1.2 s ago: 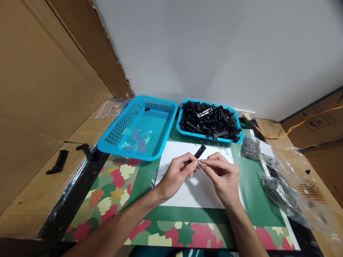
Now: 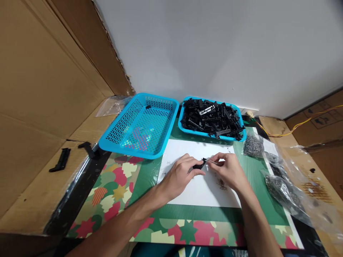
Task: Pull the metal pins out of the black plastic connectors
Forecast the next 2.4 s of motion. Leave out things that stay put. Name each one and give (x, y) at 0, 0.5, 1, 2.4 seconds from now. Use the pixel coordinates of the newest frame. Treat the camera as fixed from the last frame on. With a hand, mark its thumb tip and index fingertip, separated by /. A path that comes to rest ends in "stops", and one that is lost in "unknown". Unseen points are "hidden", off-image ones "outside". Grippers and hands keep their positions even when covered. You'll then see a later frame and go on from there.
black plastic connector: (198, 166) (197, 165) (198, 165) (195, 159)
thin metal pin: (210, 161) (209, 160) (210, 158) (217, 149)
left hand: (205, 171)/(205, 165) (205, 169)/(206, 164) (202, 168)/(206, 166) (199, 162)/(201, 160)
right hand: (208, 162)/(209, 165) (206, 159)/(208, 164) (208, 160)/(206, 163) (215, 151)/(212, 150)

